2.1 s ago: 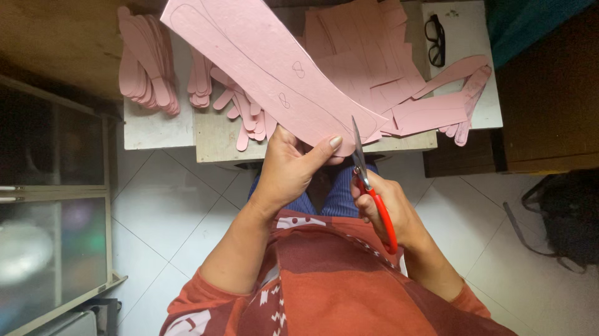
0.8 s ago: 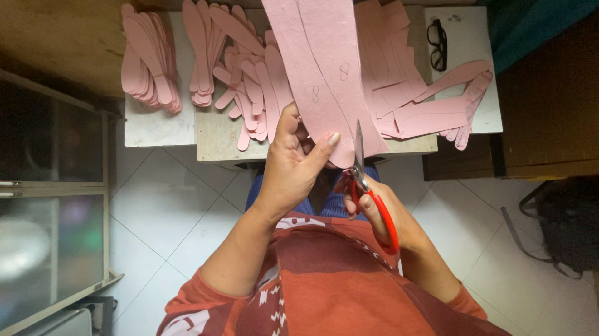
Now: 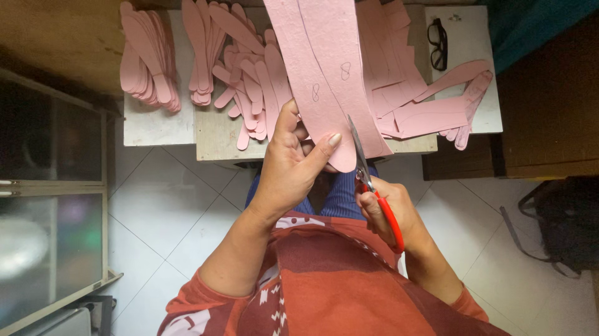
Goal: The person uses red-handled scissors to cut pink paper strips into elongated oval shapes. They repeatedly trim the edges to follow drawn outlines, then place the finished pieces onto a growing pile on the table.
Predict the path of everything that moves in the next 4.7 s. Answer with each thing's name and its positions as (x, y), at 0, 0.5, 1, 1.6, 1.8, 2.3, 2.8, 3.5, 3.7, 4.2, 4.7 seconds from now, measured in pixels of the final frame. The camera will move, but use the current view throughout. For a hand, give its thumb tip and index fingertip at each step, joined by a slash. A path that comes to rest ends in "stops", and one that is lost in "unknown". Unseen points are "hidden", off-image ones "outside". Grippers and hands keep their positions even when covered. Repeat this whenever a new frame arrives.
pink paper strip with drawn outlines: (324, 75) (323, 79) (345, 86) (340, 87) (353, 92) (362, 102) (359, 100) (352, 119) (361, 126) (356, 126) (355, 123)
left hand: (335, 136)/(318, 95) (325, 125)/(318, 94) (338, 138)/(331, 103) (325, 122)/(315, 90) (332, 130)/(324, 97) (339, 144)/(336, 111) (340, 139)/(334, 107) (338, 141)/(326, 105) (344, 150)/(337, 114) (344, 147)/(336, 112) (345, 146)/(336, 109)
right hand: (363, 191)/(365, 207) (360, 191)/(364, 206) (367, 189)/(363, 206) (365, 196)/(355, 200) (362, 192)/(353, 200) (361, 195)/(357, 199) (360, 186)/(365, 206) (358, 202)/(347, 191) (354, 202)/(354, 195) (356, 195)/(351, 191) (350, 199)/(349, 190)

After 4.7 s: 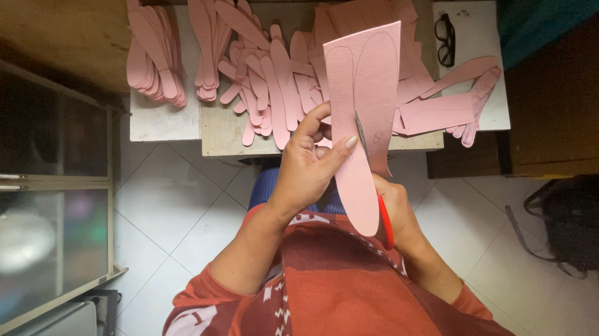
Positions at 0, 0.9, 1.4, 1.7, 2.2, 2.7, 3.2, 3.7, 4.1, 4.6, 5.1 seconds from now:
red-handled scissors: (376, 187) (367, 152) (364, 142) (364, 141) (379, 175) (375, 151) (368, 169) (375, 172) (377, 172) (374, 153) (377, 158)
pink paper strip with drawn outlines: (361, 119) (371, 142) (367, 140) (365, 135) (380, 155) (380, 150) (358, 141) (378, 155) (381, 146) (381, 129) (386, 132)
left hand: (351, 142)/(343, 106) (353, 140)/(347, 116) (353, 136)/(347, 112) (344, 120)/(334, 93) (353, 131)/(346, 107) (353, 131)/(346, 108) (335, 114)/(327, 94) (357, 136)/(349, 109) (360, 136)/(342, 113) (355, 120)/(352, 116) (361, 127)/(360, 121)
right hand: (355, 196)/(354, 187) (355, 193)/(358, 189) (356, 193)/(360, 188) (358, 191)/(361, 185) (360, 194)/(361, 185) (362, 190)/(363, 189) (360, 205)/(354, 189) (356, 187)/(355, 167) (363, 180)/(353, 174) (367, 163)/(366, 170) (366, 169)/(365, 169)

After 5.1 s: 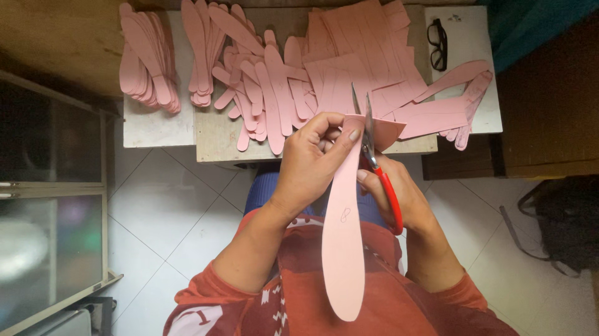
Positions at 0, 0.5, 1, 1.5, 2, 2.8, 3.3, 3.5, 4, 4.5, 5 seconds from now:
red-handled scissors: (373, 162) (374, 167) (372, 173) (372, 181) (377, 160) (369, 161) (366, 166) (364, 167) (364, 165) (364, 160) (358, 153)
pink paper strip with drawn outlines: (380, 137) (383, 140) (376, 150) (368, 160) (353, 144) (330, 109) (327, 98) (326, 91) (334, 87) (341, 89) (336, 131)
pink elongated oval paper cutout: hidden hidden hidden hidden (286, 157) (283, 155) (272, 128) (263, 108) (276, 100) (282, 68) (292, 44)
left hand: (355, 133)/(355, 126) (360, 134)/(358, 133) (353, 141)/(353, 136) (350, 145)/(346, 150) (338, 131)/(344, 111) (348, 132)/(348, 119) (337, 126)/(327, 104) (332, 124)/(318, 101) (346, 133)/(331, 105) (342, 124)/(330, 92) (334, 116)/(322, 82)
right hand: (361, 173)/(360, 173) (363, 179)/(356, 176) (362, 184)/(364, 189) (364, 193)/(370, 198) (366, 171)/(362, 185) (366, 166)/(348, 173) (362, 171)/(355, 188) (358, 173)/(358, 192) (359, 172)/(348, 179) (360, 164)/(362, 185) (353, 156)/(362, 180)

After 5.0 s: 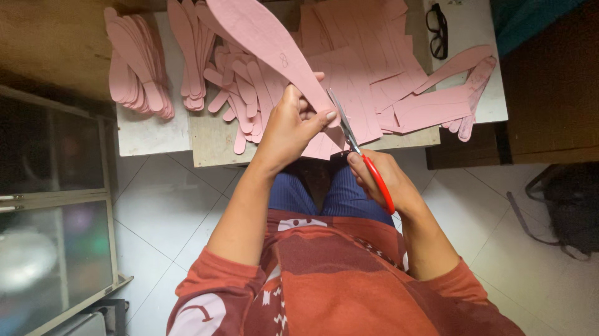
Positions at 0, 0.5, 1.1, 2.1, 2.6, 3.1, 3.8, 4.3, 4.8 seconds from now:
red-handled scissors: (358, 150) (374, 129) (368, 158) (368, 177) (359, 182) (361, 185) (359, 182) (368, 175) (372, 172)
pink paper strip with drawn outlines: (335, 131) (335, 131) (335, 131) (322, 130) (338, 183) (341, 183) (337, 181) (343, 192) (339, 191)
pink elongated oval paper cutout: (276, 51) (292, 34) (270, 74) stops
left hand: (331, 114)/(317, 79) (325, 71)/(306, 56) (320, 115)/(320, 112) (321, 115)/(315, 95) (336, 152)/(333, 120) (338, 153)/(332, 121) (325, 135)/(324, 121) (345, 146)/(343, 134) (344, 144)/(342, 130)
right hand: (352, 153)/(363, 178) (362, 118)/(360, 151) (358, 155)/(360, 180) (358, 192)/(359, 200) (355, 194)/(339, 168) (357, 194)/(345, 194) (351, 190)/(350, 206) (359, 184)/(344, 163) (367, 179)/(361, 197)

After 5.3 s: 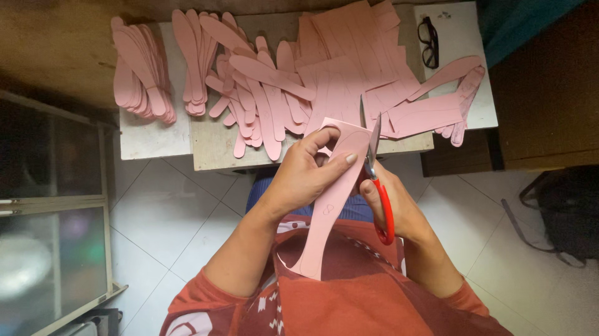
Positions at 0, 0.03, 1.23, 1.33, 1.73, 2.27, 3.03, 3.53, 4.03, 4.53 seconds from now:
red-handled scissors: (372, 173) (372, 173) (380, 183) (380, 183) (394, 166) (376, 169) (369, 181) (368, 188) (367, 191) (368, 193)
pink paper strip with drawn outlines: (331, 198) (331, 198) (310, 202) (309, 202) (308, 164) (283, 150) (274, 123) (276, 109) (285, 109) (285, 106)
left hand: (350, 158)/(350, 144) (352, 157)/(351, 142) (348, 170)/(348, 148) (346, 172)/(347, 151) (346, 168)/(356, 130) (347, 141)/(359, 144) (335, 141)/(335, 133) (327, 146)/(318, 132) (339, 152)/(329, 134) (337, 152)/(329, 132)
right hand: (368, 186)/(350, 167) (370, 188)/(351, 158) (377, 194)/(366, 195) (375, 196)/(372, 202) (407, 168)/(361, 187) (376, 180)/(342, 167) (369, 191)/(355, 202) (366, 200)/(371, 218) (364, 207)/(347, 194) (361, 203)/(363, 211)

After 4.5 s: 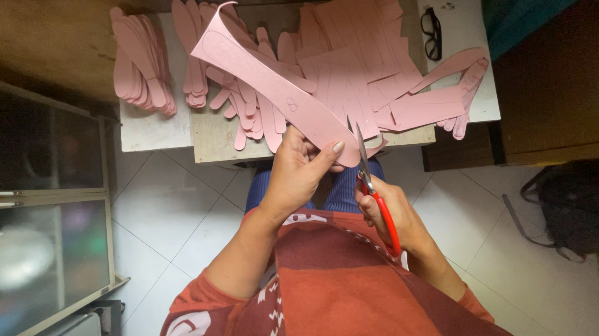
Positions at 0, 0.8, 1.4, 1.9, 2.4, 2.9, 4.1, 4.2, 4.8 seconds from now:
red-handled scissors: (369, 186) (364, 183) (380, 173) (383, 184) (364, 186) (365, 188) (365, 171) (366, 172) (366, 166)
pink paper strip with drawn outlines: (285, 98) (298, 100) (324, 111) (319, 160) (348, 187) (348, 185) (355, 193) (356, 194) (354, 186)
left hand: (337, 144)/(330, 125) (333, 141)/(328, 124) (348, 157)/(347, 138) (299, 121)/(292, 99) (336, 147)/(332, 125) (340, 147)/(336, 125) (343, 138)/(342, 118) (343, 137)/(341, 118) (344, 125)/(346, 121)
right hand: (362, 196)/(363, 204) (354, 193)/(359, 199) (362, 183)/(361, 189) (371, 197)/(354, 198) (338, 215)/(330, 174) (337, 211)/(340, 190) (339, 197)/(337, 157) (340, 199)/(335, 163) (350, 182)/(345, 160)

